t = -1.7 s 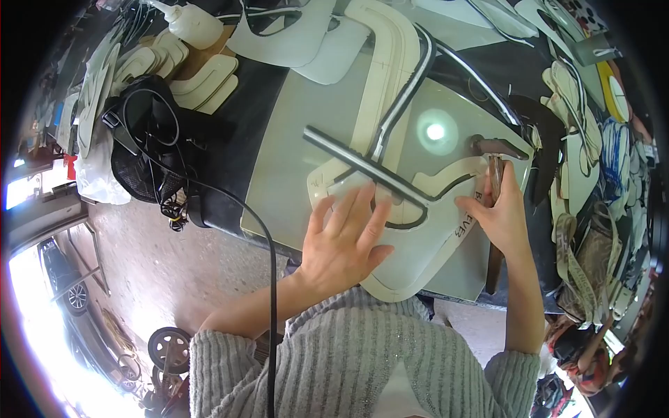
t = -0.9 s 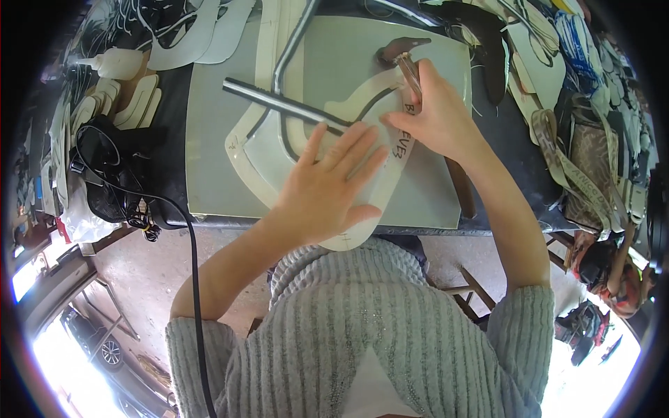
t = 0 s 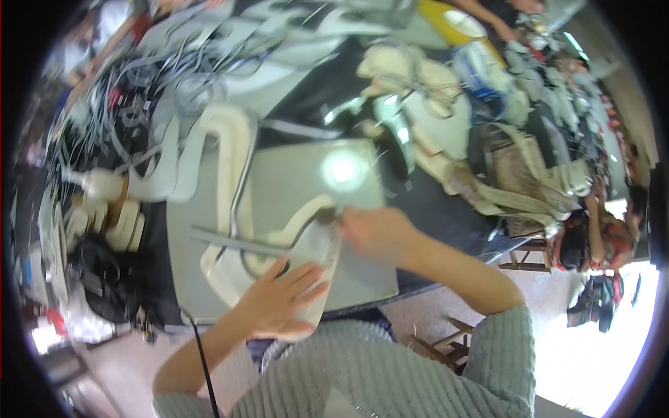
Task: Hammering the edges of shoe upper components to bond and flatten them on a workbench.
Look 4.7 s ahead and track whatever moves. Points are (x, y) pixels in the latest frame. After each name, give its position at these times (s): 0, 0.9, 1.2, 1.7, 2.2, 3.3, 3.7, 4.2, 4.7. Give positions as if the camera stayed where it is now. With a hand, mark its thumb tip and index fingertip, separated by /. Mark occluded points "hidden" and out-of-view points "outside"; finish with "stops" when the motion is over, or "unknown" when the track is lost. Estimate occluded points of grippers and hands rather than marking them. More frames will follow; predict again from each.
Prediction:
wooden-handled hammer: (332, 217) (332, 217) (334, 219) (335, 213) (330, 218) (328, 229) stops
cream shoe upper piece with striped trim: (270, 251) (261, 264) (259, 264) stops
left hand: (313, 327)/(322, 284) (299, 246)/(286, 230) (302, 241)/(296, 228) (300, 249)/(311, 237) (304, 252)/(311, 239) (299, 256)/(304, 236) (301, 250)/(304, 238) (296, 257)/(295, 244) (292, 260)/(290, 249)
right hand: (340, 228)/(354, 220) (343, 231)/(355, 224) (344, 233)/(360, 226) (347, 227)/(361, 218) (338, 228)/(354, 219) (335, 236)/(351, 232) (331, 241)/(347, 236) (334, 242)/(347, 234) (333, 246)/(346, 237)

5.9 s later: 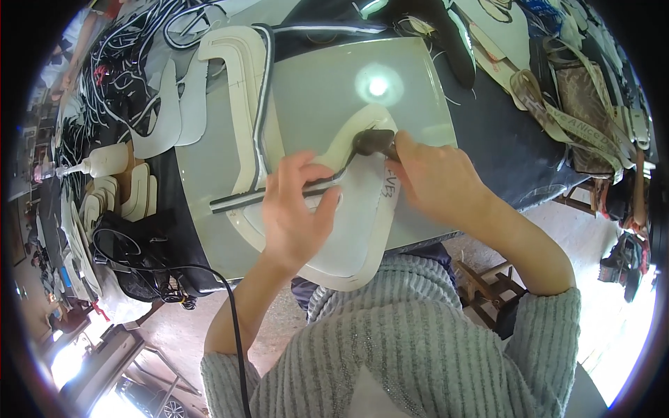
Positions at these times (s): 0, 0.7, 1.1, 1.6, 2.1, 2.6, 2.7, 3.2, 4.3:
wooden-handled hammer: (382, 144) (370, 162) (369, 172) (371, 169) (361, 178) (371, 175) (365, 174) (368, 165) (374, 156)
left hand: (332, 184)/(318, 160) (343, 206)/(351, 187) (345, 205)/(352, 187) (323, 186)/(320, 157) (333, 204)/(343, 195) (323, 183)/(322, 173) (321, 184)/(319, 171) (321, 183)/(313, 158) (319, 176)/(314, 144)
right hand: (394, 166)/(409, 155) (389, 183)/(404, 171) (379, 180)/(398, 169) (381, 186)/(401, 173) (384, 194)/(396, 184) (381, 190)/(400, 181) (378, 191)/(397, 180) (372, 185)/(395, 178) (378, 180)/(400, 173)

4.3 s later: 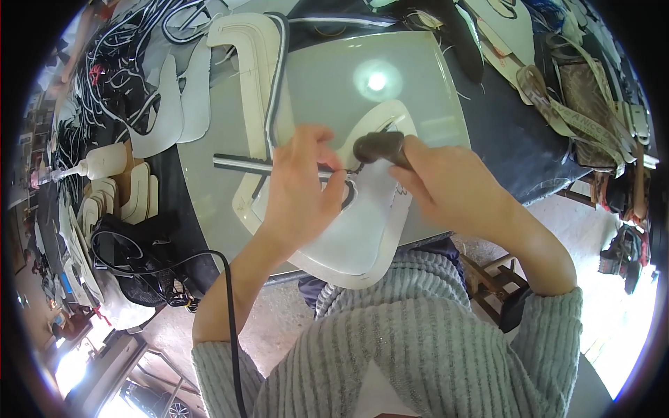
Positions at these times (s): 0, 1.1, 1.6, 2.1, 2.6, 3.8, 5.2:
wooden-handled hammer: (389, 149) (393, 156) (428, 112) (416, 154) (399, 171) (398, 169) (364, 195)
left hand: (332, 170)/(328, 137) (335, 172)/(330, 137) (327, 205)/(313, 180) (339, 237)/(327, 201) (333, 214)/(314, 184) (335, 216)/(319, 195) (340, 224)/(333, 209)
right hand: (394, 174)/(415, 167) (404, 173)/(425, 167) (421, 139)/(442, 134) (418, 175)/(410, 151) (399, 193)/(411, 176) (398, 190)/(410, 175) (378, 201)/(397, 188)

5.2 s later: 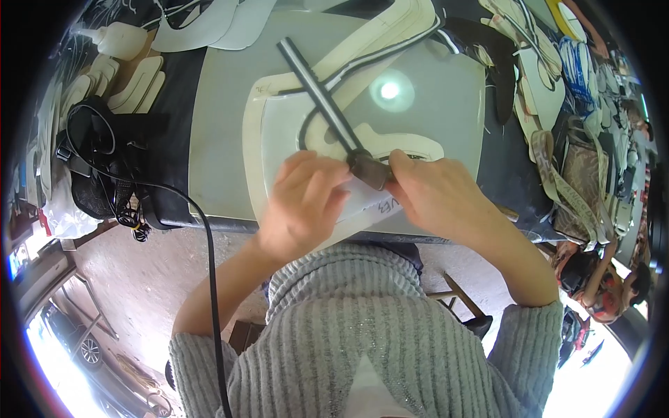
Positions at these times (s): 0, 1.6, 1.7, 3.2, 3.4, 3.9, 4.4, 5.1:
wooden-handled hammer: (374, 173) (380, 192) (366, 192) (409, 176) (407, 179) (399, 179) (403, 176) (393, 188)
cream shoe upper piece with striped trim: (325, 143) (328, 145) (329, 146) (356, 138) stops
left hand: (339, 192)/(344, 173) (315, 190)/(329, 176) (317, 189)/(329, 175) (359, 181)/(381, 169) (353, 174)/(370, 151) (356, 180)/(370, 171) (340, 182)/(365, 166) (338, 177)/(355, 161)
right hand: (386, 184)/(408, 178) (376, 203)/(399, 201) (376, 205)/(398, 203) (411, 195)/(433, 198) (408, 195)/(430, 198) (401, 193)/(425, 196) (402, 195)/(425, 200) (394, 205)/(418, 208)

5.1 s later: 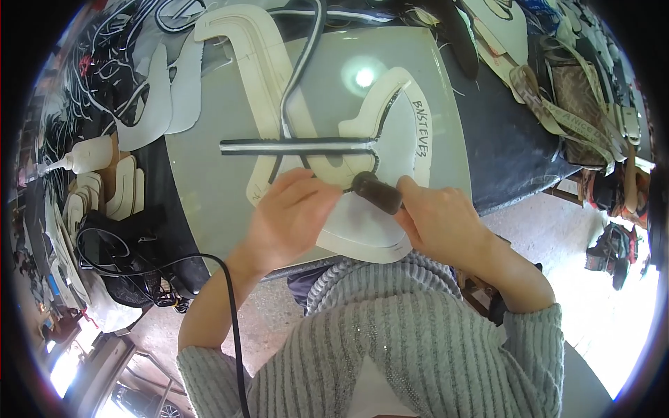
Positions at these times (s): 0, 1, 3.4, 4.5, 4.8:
wooden-handled hammer: (382, 194) (442, 159) (441, 176) (427, 181) (442, 178)
cream shoe upper piece with striped trim: (326, 165) (340, 144) (398, 150) stops
left hand: (326, 205)/(332, 188) (359, 186)/(353, 148) (391, 187)/(420, 169) (378, 176)/(398, 161) (367, 186)/(388, 173)
right hand: (389, 211)/(414, 204) (431, 180)/(440, 172) (445, 195)/(464, 196) (430, 201)/(454, 202) (431, 194)/(452, 196)

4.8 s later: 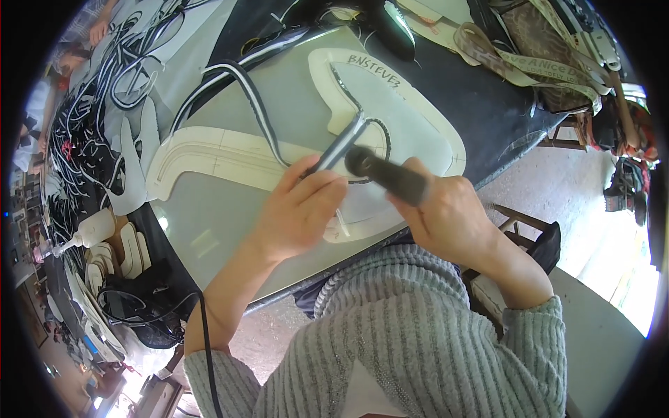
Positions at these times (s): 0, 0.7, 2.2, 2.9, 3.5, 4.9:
wooden-handled hammer: (395, 179) (377, 188) (357, 192) (343, 182) (328, 176) (376, 120)
cream shoe upper piece with striped trim: (344, 164) (340, 164) (324, 160) (322, 161) (317, 159) (290, 256)
left hand: (328, 204)/(340, 188) (311, 180)/(323, 155) (298, 184)/(311, 169) (291, 189)/(304, 170) (288, 176)/(287, 169) (269, 272)/(231, 230)
right hand: (384, 199)/(413, 193) (383, 203)/(410, 197) (362, 208)/(389, 198) (347, 199)/(378, 188) (337, 191)/(367, 177) (369, 139)/(356, 135)

